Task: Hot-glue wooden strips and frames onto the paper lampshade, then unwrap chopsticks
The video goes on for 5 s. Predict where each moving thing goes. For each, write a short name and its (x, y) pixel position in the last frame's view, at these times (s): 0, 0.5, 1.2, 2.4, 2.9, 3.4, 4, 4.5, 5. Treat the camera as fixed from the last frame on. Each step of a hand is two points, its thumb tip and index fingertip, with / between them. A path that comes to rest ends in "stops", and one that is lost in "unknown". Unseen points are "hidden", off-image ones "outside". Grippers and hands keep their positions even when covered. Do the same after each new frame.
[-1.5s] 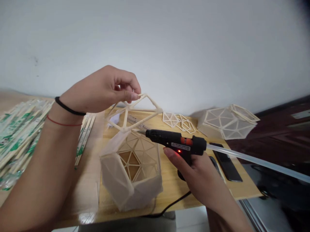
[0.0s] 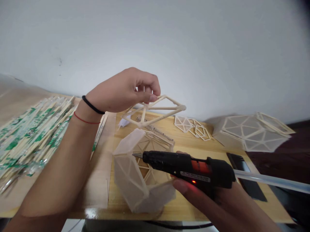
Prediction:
black hot glue gun: (191, 169) (187, 166) (202, 162) (203, 171) (196, 170) (194, 170) (183, 159) (178, 159) (178, 159)
pentagonal wooden stick frame: (151, 111) (151, 112) (149, 129) (159, 156) (159, 157) (159, 157) (158, 157) (157, 158) (156, 163)
left hand: (153, 97)/(155, 102) (156, 98)/(155, 103) (156, 109)/(156, 115) (157, 132)/(156, 141) (155, 132)/(155, 142) (156, 132)/(157, 141) (158, 132)/(156, 140) (160, 134)/(156, 140) (158, 135)/(156, 143)
right hand: (171, 176)/(170, 171) (167, 172)/(169, 176) (185, 165)/(183, 176) (207, 172)/(197, 185) (200, 170)/(189, 175) (200, 171)/(196, 188) (199, 159)/(183, 170) (204, 165)/(200, 175) (162, 162)/(153, 161)

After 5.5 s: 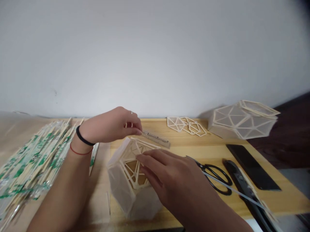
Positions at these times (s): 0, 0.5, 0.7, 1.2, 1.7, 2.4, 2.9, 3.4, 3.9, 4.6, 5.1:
pentagonal wooden stick frame: (138, 160) (142, 161) (145, 160) (143, 161) (143, 161) (142, 161) stops
faceted paper lampshade: (133, 182) (133, 182) (133, 182) (138, 178) (141, 177) (142, 178) stops
left hand: (139, 131)/(140, 135) (138, 145)/(141, 140) (148, 139)/(150, 130) (137, 177)/(132, 134) (137, 185)/(125, 146) (138, 180)/(104, 144) (39, 161)/(48, 140) unknown
right hand: (148, 166)/(137, 165) (172, 154)/(165, 149) (168, 164)/(164, 145) (157, 196)/(156, 142) (150, 191)/(154, 145) (150, 190)/(154, 146) (153, 188)/(154, 146) (182, 160)/(174, 138) (184, 161)/(169, 147) (163, 173)/(157, 145) (154, 185)/(154, 144)

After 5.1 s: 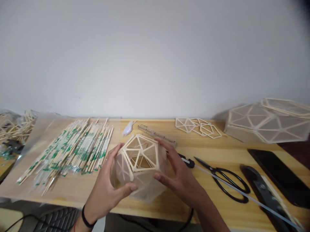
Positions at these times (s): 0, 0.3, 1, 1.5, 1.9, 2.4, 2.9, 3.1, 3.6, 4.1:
left hand: (135, 183)/(121, 145) (135, 176)/(123, 146) (130, 176)/(129, 151) (131, 177)/(135, 156) (131, 178)/(134, 156) (131, 178)/(139, 154) (130, 180)/(137, 154) (130, 179)/(136, 154) (134, 178)/(139, 152) (132, 178)/(136, 152)
right hand: (152, 171)/(155, 139) (151, 171)/(155, 141) (151, 172)/(155, 141) (150, 171)/(155, 142) (151, 171)/(155, 141) (151, 172)/(150, 152) stops

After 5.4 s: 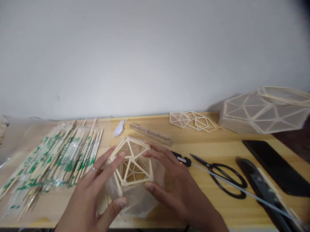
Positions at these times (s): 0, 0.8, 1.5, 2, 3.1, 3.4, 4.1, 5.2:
left hand: (123, 191)/(123, 155) (128, 192)/(123, 155) (119, 190)/(118, 157) (120, 190)/(118, 157) (121, 180)/(109, 153) (123, 177)/(111, 152) (123, 174)/(113, 152) (80, 185)/(88, 200)
right hand: (142, 182)/(141, 156) (144, 180)/(143, 156) (142, 181)/(139, 156) (143, 181)/(140, 157) (142, 183)/(145, 144) (142, 183)/(145, 144) (146, 184)/(148, 144) (146, 179)/(148, 144)

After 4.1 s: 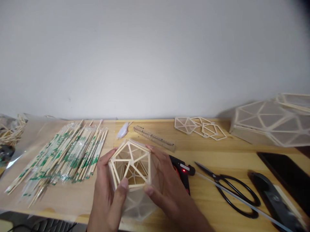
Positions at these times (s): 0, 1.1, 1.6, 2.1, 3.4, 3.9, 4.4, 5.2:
left hand: (123, 175)/(115, 153) (83, 181)/(89, 195) unknown
right hand: (143, 187)/(148, 148) (145, 182)/(149, 148) (145, 181)/(148, 148) (145, 182)/(149, 148) (145, 181)/(148, 148) (144, 182)/(148, 148) (144, 180)/(148, 147) (144, 183)/(148, 149)

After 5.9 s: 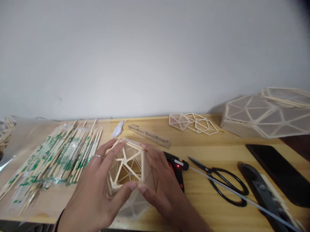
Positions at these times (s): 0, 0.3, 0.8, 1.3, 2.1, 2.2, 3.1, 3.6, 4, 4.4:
faceted paper lampshade: (129, 179) (129, 177) (130, 173) (130, 171) (130, 172) (130, 172) (130, 172) (130, 172) (128, 177) (127, 180)
left hand: (131, 178)/(125, 142) (133, 177)/(127, 140) (129, 177)/(129, 141) (129, 179)/(129, 140) (130, 179)/(130, 142) (129, 179)/(130, 144) (128, 181)/(129, 143) (131, 177)/(129, 143) (130, 174)/(116, 133) (124, 185)/(100, 151)
right hand: (136, 182)/(140, 146) (136, 184)/(140, 146) (133, 191)/(142, 147) (133, 194)/(142, 147) (133, 187)/(142, 147) (132, 191)/(141, 147) (131, 193)/(141, 147) (136, 180)/(138, 145) (138, 158)/(137, 148) (137, 154)/(130, 144)

